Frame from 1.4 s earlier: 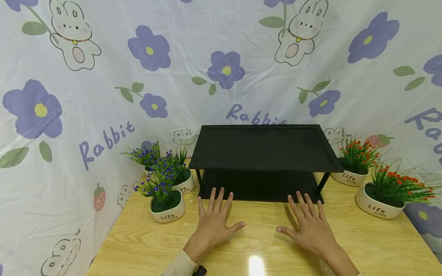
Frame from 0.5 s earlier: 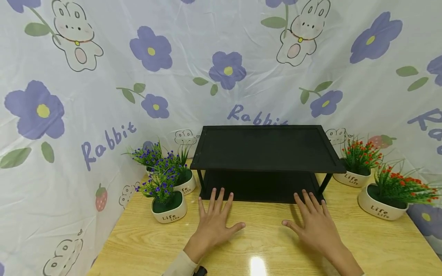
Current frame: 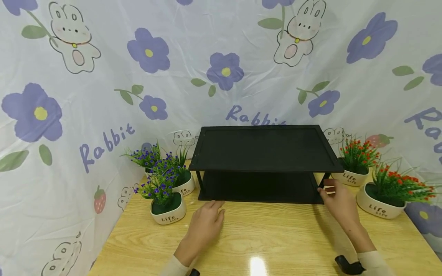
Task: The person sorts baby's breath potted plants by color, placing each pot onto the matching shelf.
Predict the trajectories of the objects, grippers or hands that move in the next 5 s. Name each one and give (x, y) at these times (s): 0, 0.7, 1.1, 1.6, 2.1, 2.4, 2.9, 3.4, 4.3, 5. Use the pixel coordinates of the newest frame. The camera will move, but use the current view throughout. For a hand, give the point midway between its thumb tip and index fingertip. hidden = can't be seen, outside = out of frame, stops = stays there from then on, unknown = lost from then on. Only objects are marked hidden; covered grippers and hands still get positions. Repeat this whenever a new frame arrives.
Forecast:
white pot of purple baby's breath: (165, 202) (165, 202) (165, 202) (165, 200) (165, 200) (165, 200) (165, 198) (157, 190) (177, 151) (210, 128)
left hand: (219, 205) (176, 206) (153, 207) (154, 203) (159, 204) (160, 204) (157, 203) (149, 196) (168, 159) (200, 135)
right hand: (312, 184) (317, 170) (314, 172) stops

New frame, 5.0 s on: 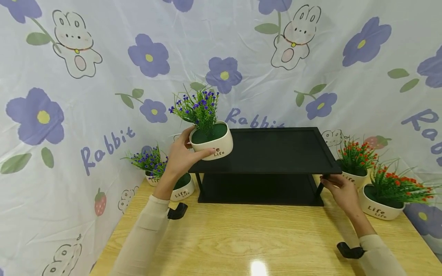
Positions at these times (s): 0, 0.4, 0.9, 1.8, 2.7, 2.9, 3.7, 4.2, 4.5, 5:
white pot of purple baby's breath: (209, 130) (225, 121) (248, 114) (284, 115) (301, 127) stops
left hand: (199, 137) (214, 127) (236, 120) (271, 120) (288, 130) (288, 132) (285, 133) (262, 135) (239, 137) (198, 153)

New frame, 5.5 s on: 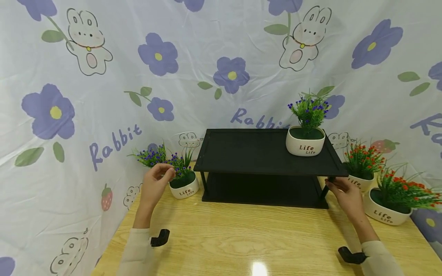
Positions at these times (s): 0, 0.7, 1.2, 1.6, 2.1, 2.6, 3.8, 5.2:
white pot of purple baby's breath with long grass blades: (182, 177) (182, 177) (182, 177) (182, 177) (182, 177) (182, 177) (174, 164) (190, 131)
left hand: (169, 168) (166, 181) (173, 180) (174, 180) (175, 181) (175, 180) (167, 169) (181, 137)

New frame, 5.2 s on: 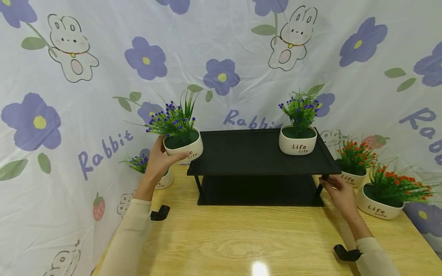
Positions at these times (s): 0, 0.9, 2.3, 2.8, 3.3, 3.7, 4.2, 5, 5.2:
white pot of purple baby's breath with long grass blades: (180, 136) (225, 117) (255, 119) (257, 128) (258, 131) stops
left hand: (174, 141) (216, 122) (245, 122) (247, 128) (248, 131) (248, 130) (231, 133) (190, 146) (175, 154)

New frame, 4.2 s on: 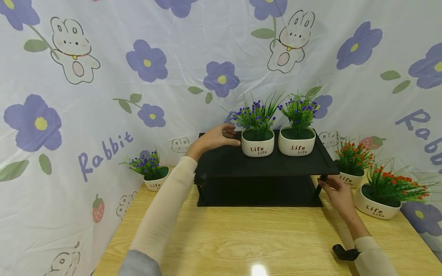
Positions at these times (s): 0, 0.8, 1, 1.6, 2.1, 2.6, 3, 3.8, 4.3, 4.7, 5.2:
white pot of purple baby's breath: (154, 172) (154, 172) (154, 172) (154, 172) (154, 172) (155, 171) (157, 172) (159, 174) (159, 176) (159, 174) (158, 160)
left hand: (231, 135) (190, 148) (175, 155) (152, 178) (138, 179) (143, 175) (148, 177) (153, 177) (154, 179) (154, 177) (154, 163)

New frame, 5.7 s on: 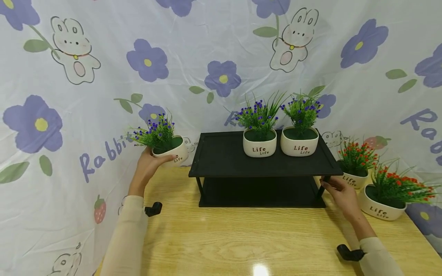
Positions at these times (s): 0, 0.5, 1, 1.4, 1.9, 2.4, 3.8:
white pot of purple baby's breath: (166, 143) (186, 131) (205, 128) (217, 131) (222, 136) stops
left hand: (161, 145) (181, 133) (198, 131) (210, 133) (215, 137) (214, 138) (189, 174)

